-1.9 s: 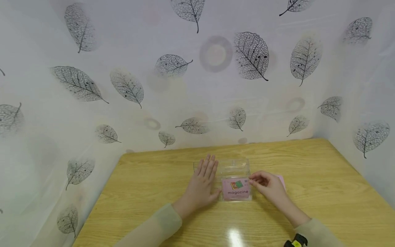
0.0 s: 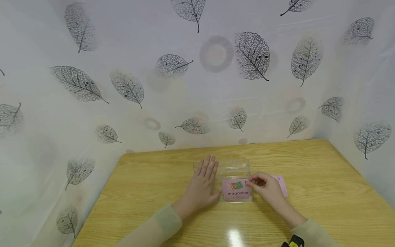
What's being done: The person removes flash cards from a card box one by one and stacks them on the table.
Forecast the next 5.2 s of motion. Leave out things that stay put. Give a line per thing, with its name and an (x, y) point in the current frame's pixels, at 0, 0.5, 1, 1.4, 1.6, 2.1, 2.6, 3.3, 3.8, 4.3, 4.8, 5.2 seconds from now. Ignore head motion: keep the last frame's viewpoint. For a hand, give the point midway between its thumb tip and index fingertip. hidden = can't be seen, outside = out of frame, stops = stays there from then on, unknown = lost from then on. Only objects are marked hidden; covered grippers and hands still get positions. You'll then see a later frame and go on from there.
pink "magazine" flash card: (236, 189) (237, 189) (237, 188) (238, 188) (238, 187) (239, 186) (239, 185) (241, 183) (244, 182) (249, 182) (252, 181) (254, 180)
right hand: (248, 182) (248, 182) (248, 181) (249, 180) (249, 180) (250, 179) (250, 178) (252, 176) (254, 175) (259, 174) (263, 172) (265, 171)

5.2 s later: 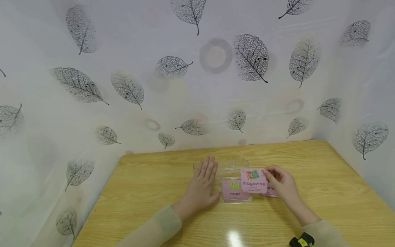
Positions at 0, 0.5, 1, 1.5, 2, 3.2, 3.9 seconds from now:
pink "magazine" flash card: (254, 180) (255, 180) (258, 179) (261, 180) (265, 180) (270, 183) (272, 183)
right hand: (264, 172) (266, 171) (269, 171) (272, 172) (275, 171) (280, 173) (283, 175)

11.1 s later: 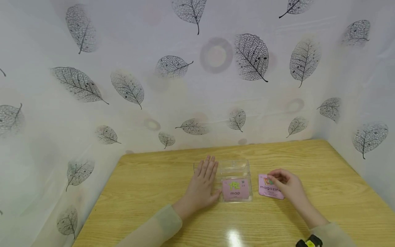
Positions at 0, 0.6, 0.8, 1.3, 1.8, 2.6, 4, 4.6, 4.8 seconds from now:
right hand: (269, 176) (265, 178) (264, 179) (260, 180) (256, 182) (251, 183) (247, 183) stops

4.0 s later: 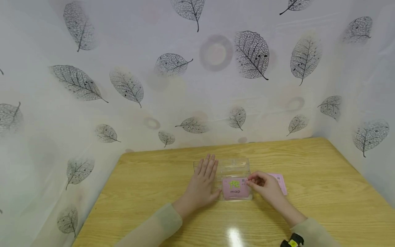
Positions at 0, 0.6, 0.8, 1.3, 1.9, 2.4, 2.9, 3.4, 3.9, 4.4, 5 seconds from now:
pink "map" flash card: (236, 187) (236, 187) (236, 187) (237, 186) (238, 186) (239, 185) (239, 182) (241, 181) (244, 180) (247, 179) (250, 179)
right hand: (247, 182) (246, 182) (247, 182) (247, 181) (247, 179) (250, 177) (250, 175) (252, 174) (255, 173) (258, 171) (261, 171)

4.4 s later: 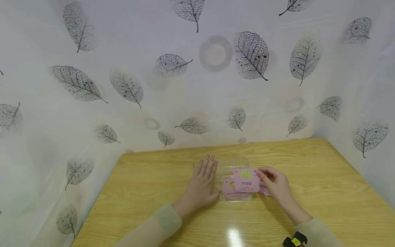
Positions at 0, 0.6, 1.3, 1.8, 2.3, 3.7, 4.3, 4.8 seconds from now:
pink "map" flash card: (247, 180) (249, 179) (254, 178) (258, 178) (260, 178) (270, 178) (272, 179) (272, 182)
right hand: (257, 172) (260, 171) (265, 170) (269, 170) (272, 169) (282, 170) (284, 172) (283, 174)

